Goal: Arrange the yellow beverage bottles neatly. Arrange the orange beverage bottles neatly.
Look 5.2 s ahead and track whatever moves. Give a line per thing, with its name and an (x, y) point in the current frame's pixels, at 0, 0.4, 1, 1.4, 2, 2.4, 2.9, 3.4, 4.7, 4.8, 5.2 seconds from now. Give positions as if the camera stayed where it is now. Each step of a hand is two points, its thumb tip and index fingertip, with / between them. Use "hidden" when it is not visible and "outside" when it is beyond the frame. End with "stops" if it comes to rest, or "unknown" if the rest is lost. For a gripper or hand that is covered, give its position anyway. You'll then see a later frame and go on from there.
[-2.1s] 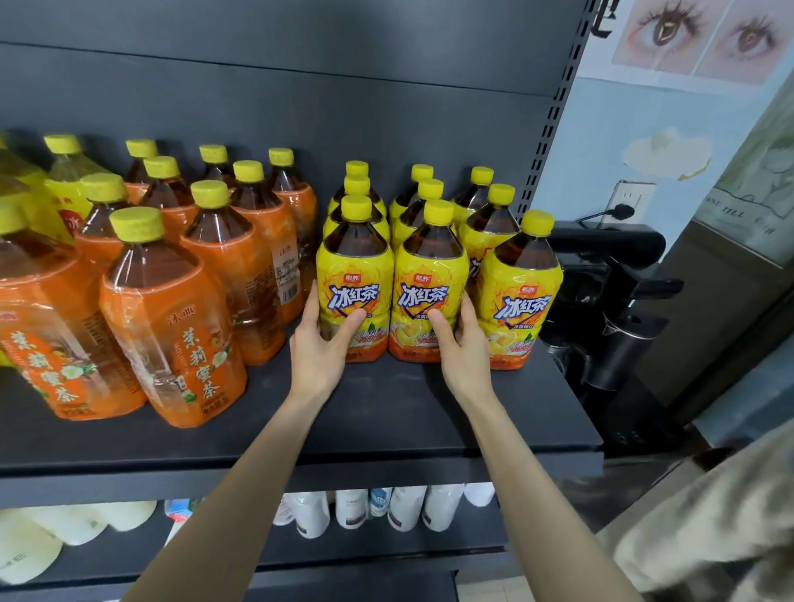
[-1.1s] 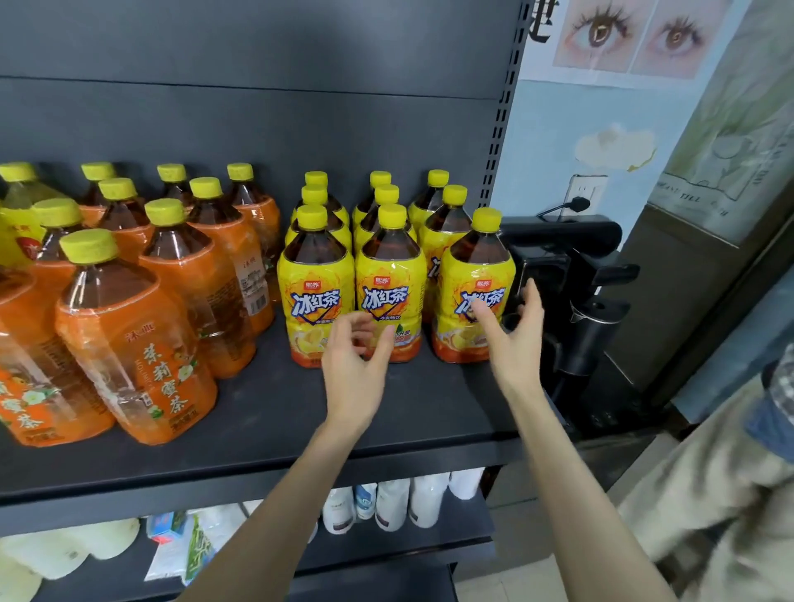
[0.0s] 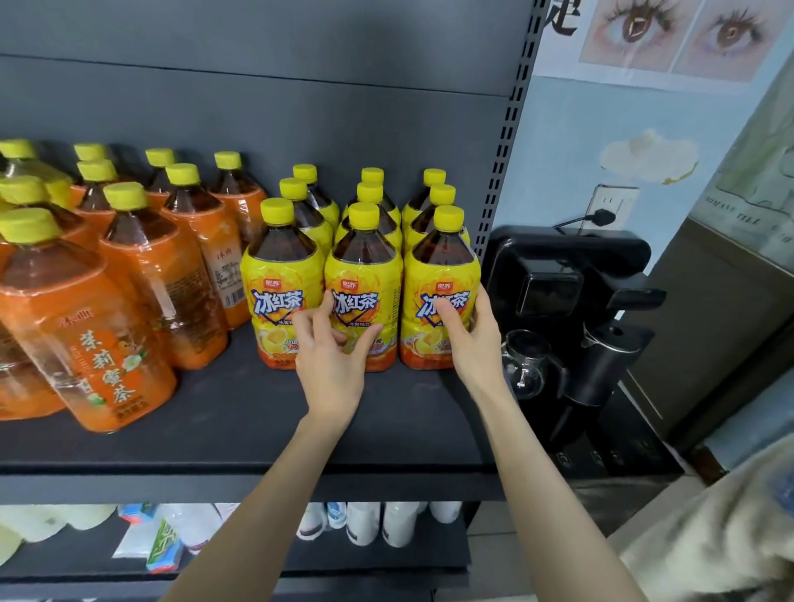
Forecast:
orange jasmine tea bottle: (77, 333) (77, 333) (77, 333) (77, 333) (77, 333) (77, 333) (77, 333) (77, 333) (150, 325) (141, 317) (143, 325)
orange jasmine tea bottle: (15, 360) (15, 360) (15, 360) (15, 360) (15, 360) (15, 360) (15, 360) (15, 360) outside outside outside
left hand: (381, 325)/(333, 293) (384, 322)/(333, 299) (351, 311)/(252, 284) (366, 314)/(243, 278) (370, 316)/(246, 282) (370, 317)/(241, 284) (294, 329)/(277, 313) outside outside outside outside
right hand: (437, 298)/(456, 275) (434, 309)/(455, 283) (434, 303)/(469, 269) (432, 293)/(444, 270) (432, 295)/(447, 278) (429, 294)/(449, 277) (427, 328)/(435, 307) (174, 363)/(180, 352) (54, 341)/(151, 318) (30, 345)/(75, 327) (8, 269)/(64, 226)

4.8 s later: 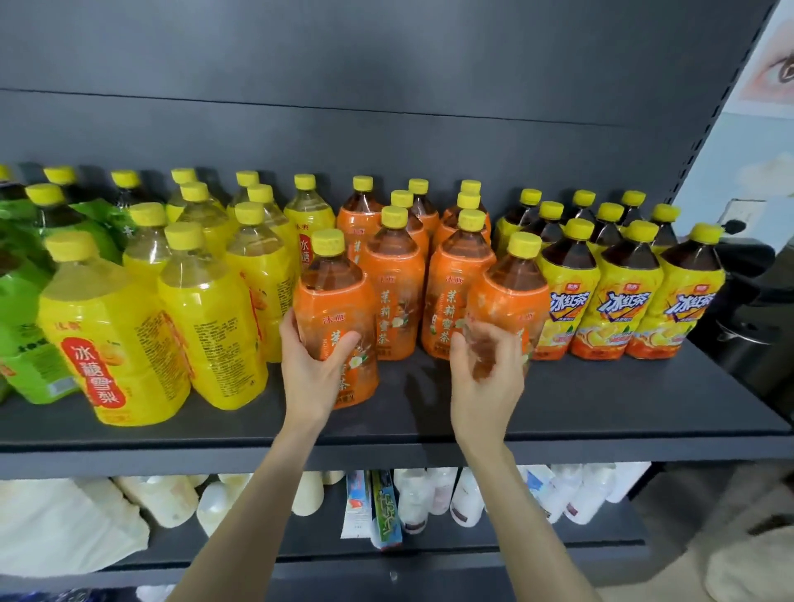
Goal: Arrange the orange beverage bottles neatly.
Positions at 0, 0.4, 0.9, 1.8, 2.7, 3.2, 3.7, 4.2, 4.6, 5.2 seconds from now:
orange jasmine tea bottle: (335, 323) (311, 315) (310, 316) (399, 313) (407, 311) (408, 310) (408, 310) (402, 310) (355, 293) (361, 287)
orange jasmine tea bottle: (392, 284) (392, 284) (364, 279) (354, 280) (345, 266) (357, 265) (361, 262) (359, 262) (358, 232) (358, 232)
left hand: (357, 330)/(303, 302) (325, 320)/(277, 298) (317, 320)/(277, 299) (350, 282)/(308, 265) (347, 267)/(308, 252) (355, 264)/(330, 247) (358, 259)/(335, 246) (337, 257)/(326, 251) (315, 259)/(347, 264) (319, 257)/(335, 261)
right hand: (455, 336)/(476, 322) (389, 280)/(422, 245) (370, 273)/(389, 242) (384, 336)/(429, 300) (394, 332)/(445, 299) (395, 331)/(446, 297) (395, 332)/(444, 299) (388, 331)/(437, 299) (344, 314)/(379, 285) (353, 316)/(388, 279)

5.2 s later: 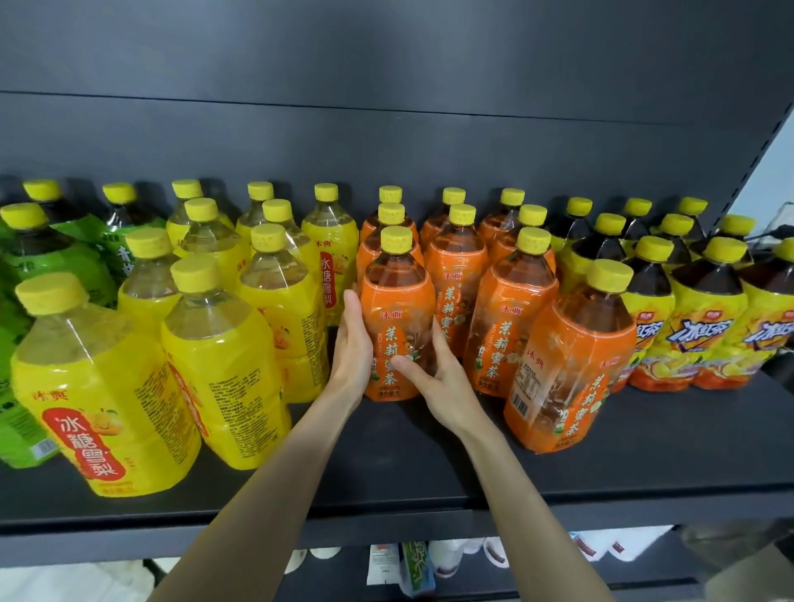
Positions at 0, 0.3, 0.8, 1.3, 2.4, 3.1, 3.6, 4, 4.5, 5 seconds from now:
orange jasmine tea bottle: (572, 360) (572, 360) (572, 360) (572, 360) (612, 359) (559, 343) (543, 322) (540, 314) (546, 315) (550, 311)
orange jasmine tea bottle: (511, 313) (511, 313) (511, 313) (511, 313) (566, 324) (532, 349) (515, 347) (506, 339) (504, 336) (502, 334)
left hand: (352, 287)/(364, 285) (349, 289)/(358, 284) (349, 282)/(351, 280) (372, 314)/(353, 299) (540, 301)/(478, 274) (510, 336)/(438, 305) (500, 355)/(435, 318) (497, 349)/(435, 316) (502, 345)/(439, 313) (480, 337)/(451, 284)
right hand: (391, 354)/(425, 306) (394, 355)/(428, 308) (392, 352)/(430, 306) (440, 362)/(449, 345) (621, 373)/(638, 332) (560, 365)/(594, 326) (538, 337)/(571, 322) (540, 327)/(575, 311) (548, 328)/(589, 304) (498, 375)/(531, 322)

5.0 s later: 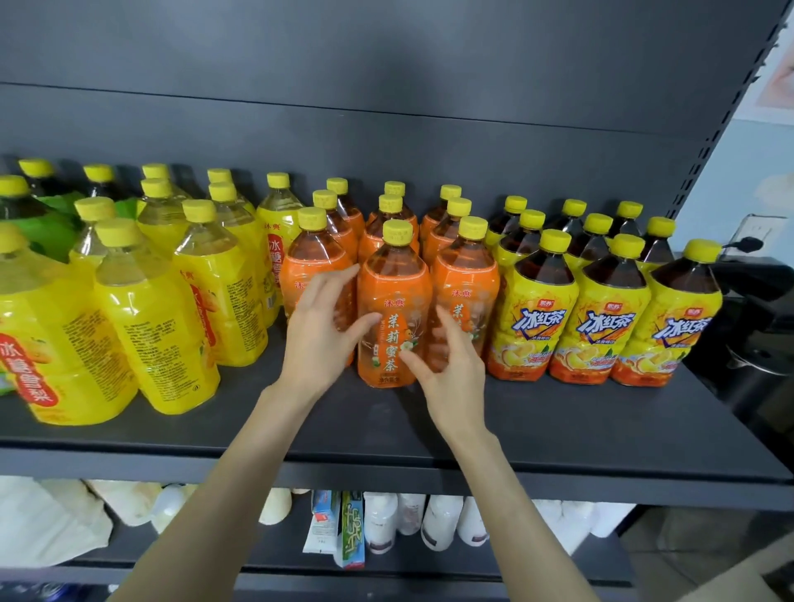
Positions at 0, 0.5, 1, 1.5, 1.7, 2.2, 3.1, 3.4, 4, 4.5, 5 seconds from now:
left hand: (378, 309)/(356, 260) (368, 297)/(359, 252) (370, 294)/(363, 248) (369, 212)/(364, 190) (385, 189)/(391, 175) (398, 204)/(406, 194) (337, 274)/(266, 219) (342, 324)/(295, 277) (345, 324)/(304, 289) stops
right hand: (401, 348)/(439, 302) (382, 343)/(428, 296) (382, 343)/(426, 299) (385, 314)/(428, 267) (377, 281)/(418, 237) (381, 280)/(413, 240) (381, 337)/(417, 272) (384, 352)/(419, 285) (384, 348)/(431, 289) (396, 338)/(485, 292) (397, 338)/(478, 290)

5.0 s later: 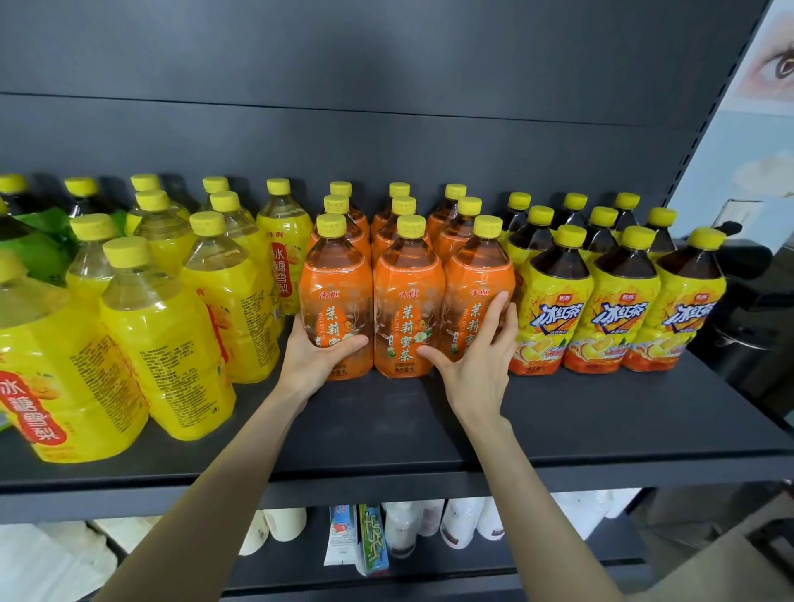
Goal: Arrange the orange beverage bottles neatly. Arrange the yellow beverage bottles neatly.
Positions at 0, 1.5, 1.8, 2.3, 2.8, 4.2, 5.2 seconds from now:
orange jasmine tea bottle: (476, 295) (460, 298) stops
orange jasmine tea bottle: (336, 300) (269, 278) stops
yellow pear drink bottle: (58, 364) (39, 359) (72, 359) (96, 360) (110, 362) (153, 350) (155, 347)
yellow pear drink bottle: (166, 344) (143, 345) (152, 345) (266, 335) stops
yellow pear drink bottle: (94, 271) (94, 271) (94, 271) (94, 271) (94, 271) (89, 285) (147, 272)
left hand: (365, 333)/(317, 302) outside (15, 376)/(60, 343) (31, 372)/(80, 344) outside/(69, 343) (83, 290)/(61, 277) (133, 286)/(119, 273)
right hand: (418, 342)/(498, 289) (98, 345)/(209, 317) (115, 350)/(195, 307) (243, 337)/(318, 309) (44, 365)/(148, 316) (93, 358)/(207, 318) (100, 353)/(212, 319)

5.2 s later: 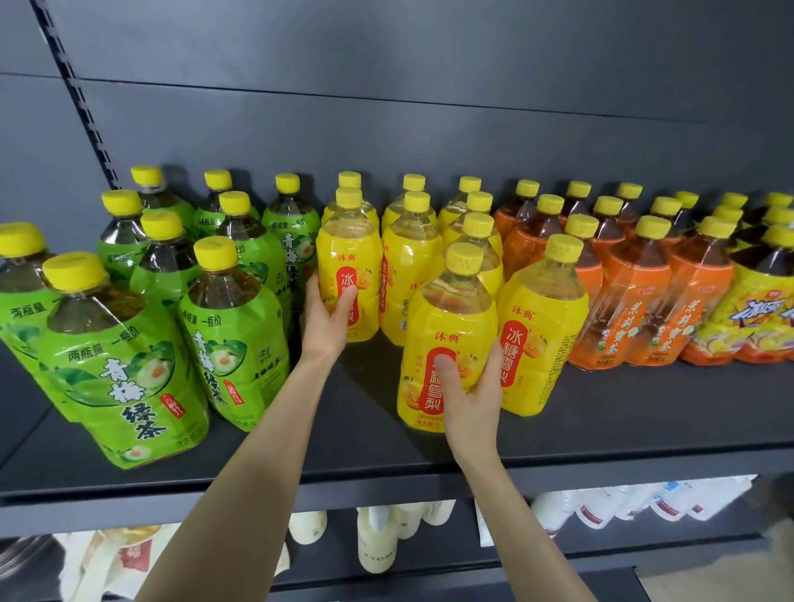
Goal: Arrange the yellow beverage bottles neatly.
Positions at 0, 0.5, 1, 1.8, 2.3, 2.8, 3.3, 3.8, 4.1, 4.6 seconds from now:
yellow pear drink bottle: (448, 343) (446, 340) (443, 343) (350, 309) (355, 299) stops
yellow pear drink bottle: (349, 268) (353, 266) (353, 268) (351, 227) stops
yellow pear drink bottle: (480, 257) (480, 257) (480, 257) (480, 257) (480, 257) (480, 257) (480, 257) (497, 301) (502, 304) (500, 339)
left hand: (354, 283)/(321, 269) (358, 278)/(327, 270) (346, 285)/(310, 276) (310, 303)/(326, 287) (320, 295)/(333, 284) (318, 293)/(333, 284) (347, 362)/(333, 342) (475, 308)/(423, 291) (466, 307)/(419, 288) (447, 343)/(390, 326)
right hand: (442, 349)/(480, 315) (440, 350)/(477, 316) (436, 351)/(474, 315) (367, 313)/(383, 285) (376, 310)/(382, 284) (373, 308)/(383, 283) (431, 339)/(429, 334) (528, 334)/(577, 312) (544, 342)/(568, 304) (546, 353)/(561, 320)

